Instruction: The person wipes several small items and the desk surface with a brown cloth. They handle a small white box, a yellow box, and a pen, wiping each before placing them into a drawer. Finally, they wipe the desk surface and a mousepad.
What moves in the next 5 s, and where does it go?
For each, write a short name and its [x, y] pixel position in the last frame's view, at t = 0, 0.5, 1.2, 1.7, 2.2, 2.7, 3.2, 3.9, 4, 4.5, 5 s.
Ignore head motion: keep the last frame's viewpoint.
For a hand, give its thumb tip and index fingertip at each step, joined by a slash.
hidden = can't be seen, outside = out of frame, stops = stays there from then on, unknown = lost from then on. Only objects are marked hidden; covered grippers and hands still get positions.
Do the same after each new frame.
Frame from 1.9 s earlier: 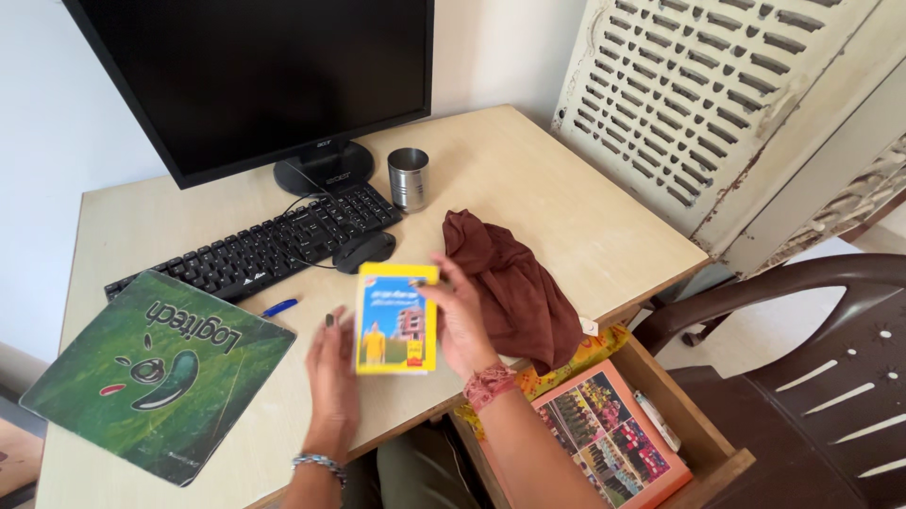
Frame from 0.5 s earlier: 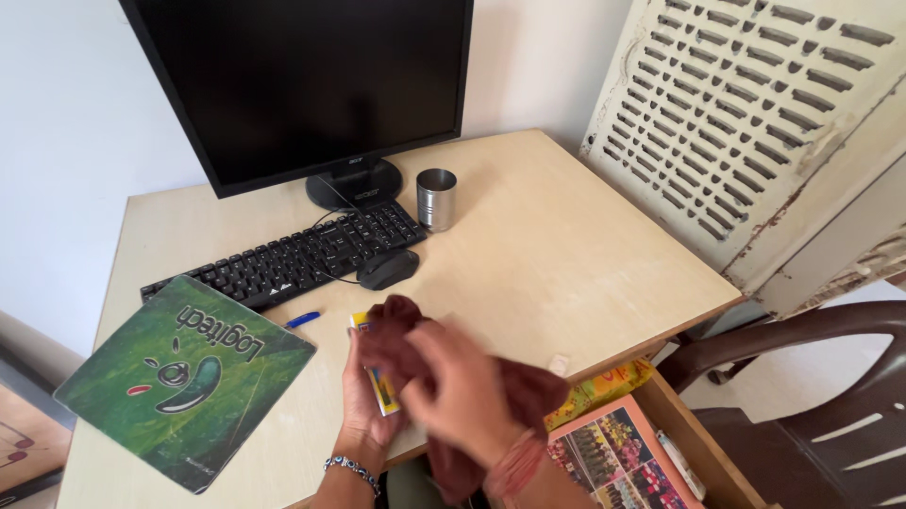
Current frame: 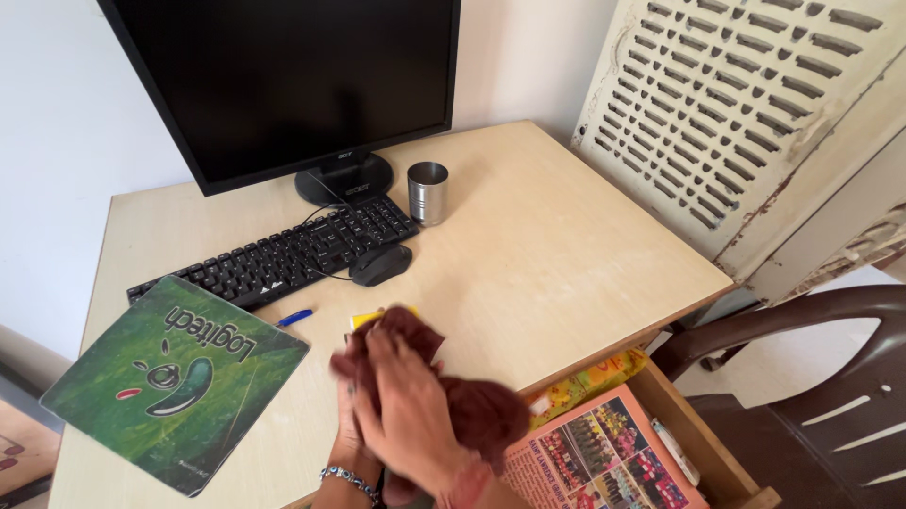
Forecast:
small yellow box-like booklet: [379, 353] [382, 349] [394, 354] [386, 353] [389, 358] [383, 368] [393, 368] [393, 385] [400, 383] [381, 400] [410, 378]
brown cloth: [432, 389] [420, 391] [438, 404] [428, 382] [408, 386] [413, 391] [427, 390] [467, 444] [452, 408] [416, 384] [463, 426]
left hand: [349, 338]/[392, 325] [345, 360]/[371, 322] [357, 339]/[396, 326] [344, 345]/[383, 322] [356, 341]/[387, 320] [355, 341]/[386, 321] [358, 336]/[413, 330] [334, 340]/[371, 313] [347, 332]/[383, 307] [341, 349]/[363, 323] [370, 339]/[384, 323]
right hand: [361, 391]/[379, 337] [355, 371]/[369, 340] [386, 380]/[383, 357] [378, 402]/[369, 363] [378, 396]/[380, 363] [376, 370]/[387, 341] [398, 322]/[410, 290] [437, 414]/[427, 386] [428, 345]/[434, 303] [407, 389]/[409, 350] [488, 370]/[469, 351]

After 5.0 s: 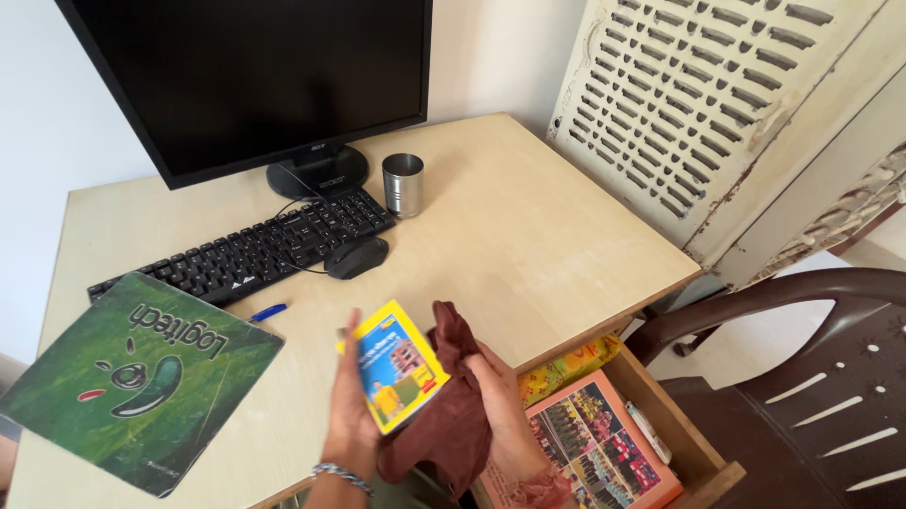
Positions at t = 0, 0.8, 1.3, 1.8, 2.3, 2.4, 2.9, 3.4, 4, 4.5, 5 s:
small yellow box-like booklet: [392, 366] [402, 372] [388, 365] [385, 359] [383, 360] [383, 356] [388, 350] [392, 349] [390, 348] [388, 350] [398, 355]
brown cloth: [446, 410] [437, 367] [415, 371] [434, 373] [421, 374] [421, 377] [412, 376] [407, 381] [413, 405] [424, 384] [433, 377]
left hand: [350, 329]/[364, 313] [375, 328]/[409, 326] [361, 345]/[389, 334] [337, 340]/[373, 329] [348, 343]/[388, 333] [347, 341]/[384, 329] [349, 342]/[390, 332] [358, 345]/[410, 334] [351, 340]/[373, 340] [354, 345]/[382, 332] [360, 350]/[391, 339]
right hand: [469, 354]/[450, 337] [429, 346]/[442, 306] [400, 379]/[403, 340] [435, 373]/[448, 333] [395, 412]/[419, 352] [394, 399]/[422, 347] [388, 404]/[413, 348] [375, 386]/[377, 357] [390, 340]/[387, 332] [409, 314]/[418, 309] [423, 303]/[429, 298]

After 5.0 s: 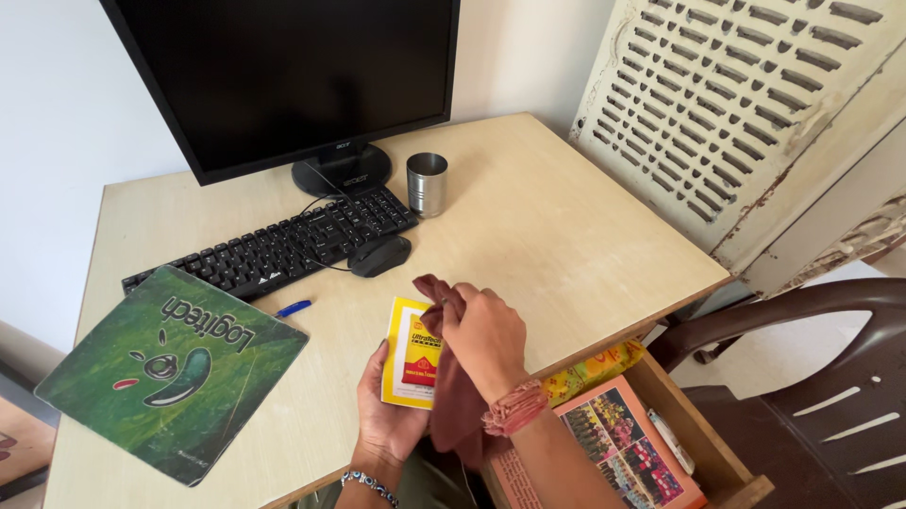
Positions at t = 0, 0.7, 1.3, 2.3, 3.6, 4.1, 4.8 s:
brown cloth: [454, 379] [477, 390] [482, 372] [460, 393] [443, 378] [471, 366] [491, 207]
left hand: [382, 349]/[413, 339] [385, 339]/[425, 327] [392, 318]/[426, 320] [391, 327]/[424, 325] [379, 320]/[409, 326] [376, 329]/[413, 322] [374, 330]/[416, 320]
right hand: [447, 304]/[452, 299] [451, 376]/[437, 366] [475, 365]/[461, 347] [451, 327]/[444, 308] [418, 363]/[413, 337] [477, 284]/[488, 261] [519, 150]/[552, 122]

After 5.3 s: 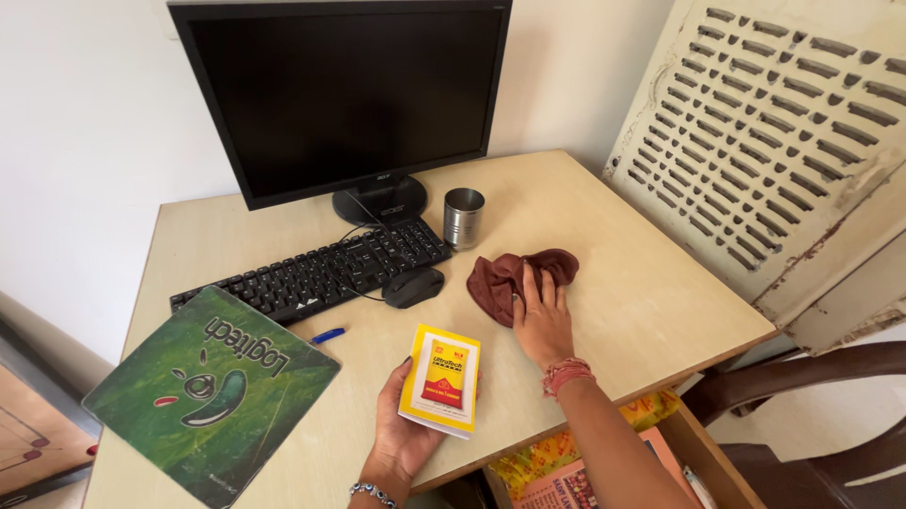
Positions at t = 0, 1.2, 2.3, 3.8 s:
small yellow box-like booklet: [442, 380] [638, 479] outside outside
left hand: [408, 362]/[448, 355] [618, 460]/[606, 431] outside [484, 395]/[491, 362]
right hand: [516, 302]/[529, 265] [669, 506]/[655, 450] outside [511, 395]/[509, 367]

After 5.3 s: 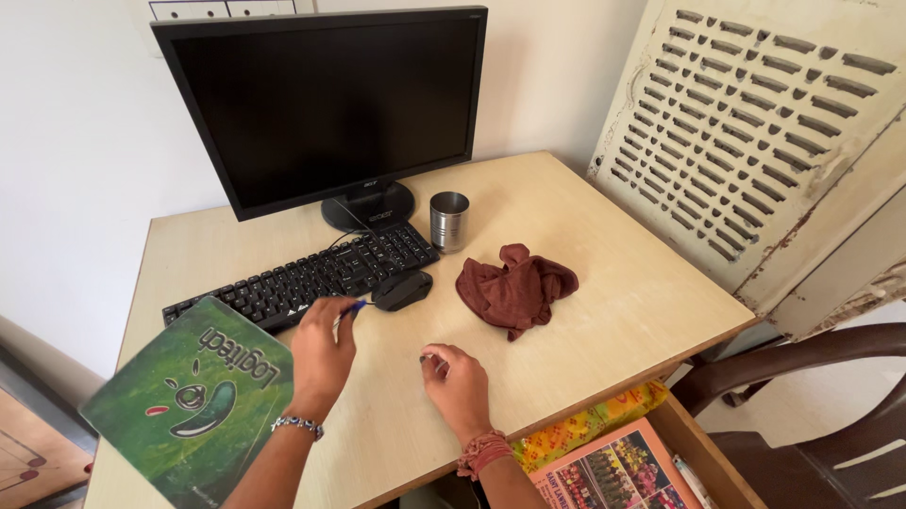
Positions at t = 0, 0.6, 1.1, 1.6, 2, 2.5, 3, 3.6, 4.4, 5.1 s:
blue-capped pen: [344, 311] [408, 333] [517, 360] [633, 423] [644, 467] [644, 496] [632, 504] outside stops
left hand: [347, 316]/[352, 305] [387, 313]/[388, 304] [473, 351]/[476, 334] [574, 421]/[583, 407] [595, 469]/[599, 457] outside/[607, 504] outside outside outside outside
right hand: [427, 362]/[425, 352] [431, 369]/[426, 353] [558, 381]/[550, 365] [676, 436]/[669, 425] [696, 479]/[685, 461] [697, 484]/[693, 479] [681, 492]/[672, 489] [665, 492]/[657, 486] [661, 499]/[657, 495] [662, 500]/[662, 484]

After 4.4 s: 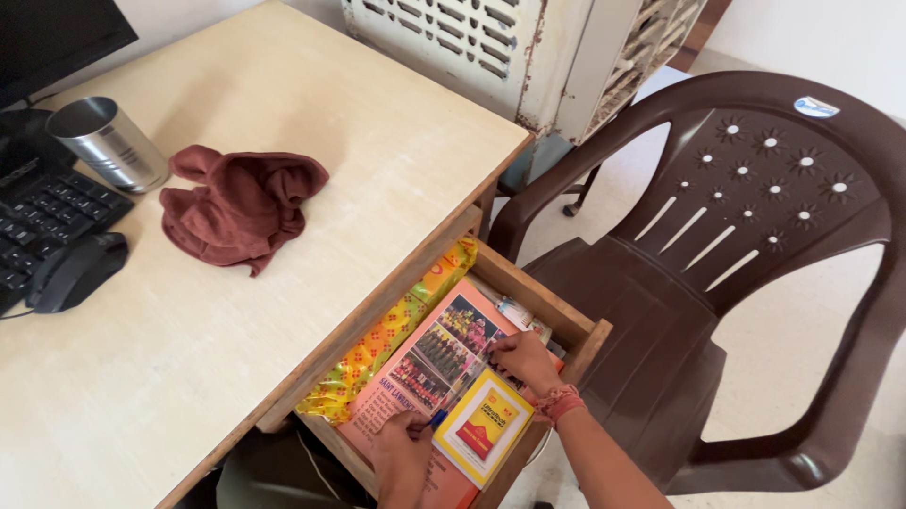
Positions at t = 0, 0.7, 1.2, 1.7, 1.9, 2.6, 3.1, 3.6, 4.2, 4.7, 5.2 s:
left hand: [427, 427]/[425, 422] [429, 434]/[423, 421] [446, 472]/[437, 411] [450, 472]/[438, 407] [435, 466]/[412, 392] [432, 489]/[433, 413] [438, 476]/[435, 411] [433, 464]/[435, 413] [436, 469]/[432, 413] [431, 446]/[424, 400] [399, 403]/[395, 364]
right hand: [494, 357]/[492, 353] [490, 361]/[490, 345] [487, 407]/[473, 371] [485, 377]/[482, 342] [514, 336]/[520, 304] [509, 356]/[519, 337] [506, 350]/[506, 326] [504, 361]/[511, 340] [496, 355]/[521, 315] [501, 339]/[506, 308] [451, 312]/[450, 284]

